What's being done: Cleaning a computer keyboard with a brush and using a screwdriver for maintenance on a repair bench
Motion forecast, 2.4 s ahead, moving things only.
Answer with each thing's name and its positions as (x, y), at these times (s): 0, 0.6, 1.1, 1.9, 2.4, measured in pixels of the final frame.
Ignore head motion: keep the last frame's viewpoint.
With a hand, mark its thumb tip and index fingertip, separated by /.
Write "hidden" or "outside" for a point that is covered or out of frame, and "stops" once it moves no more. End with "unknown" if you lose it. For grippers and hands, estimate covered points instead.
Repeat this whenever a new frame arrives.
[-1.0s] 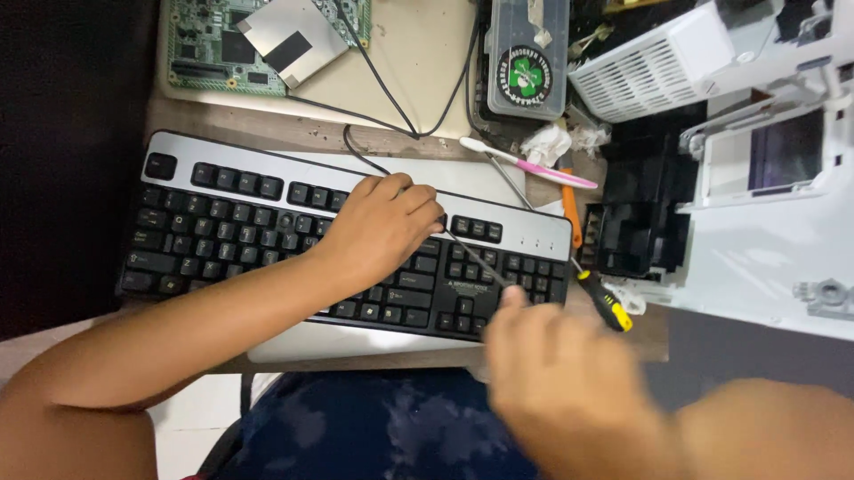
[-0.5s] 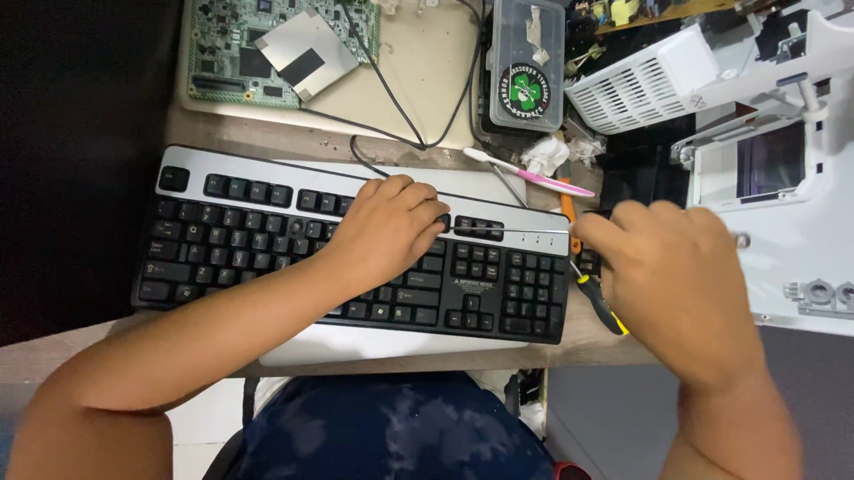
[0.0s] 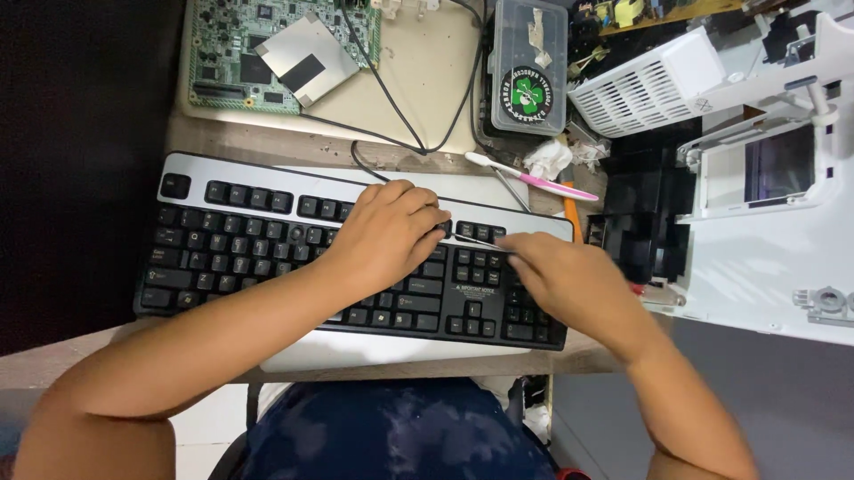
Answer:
long screwdriver with clear and red handle: (563, 269) (589, 271) (569, 289) (546, 281) (554, 310)
right hand: (521, 257)/(502, 242) (514, 255)/(502, 251) (493, 255)/(491, 255) (493, 252)/(485, 247) (480, 258)/(474, 248)

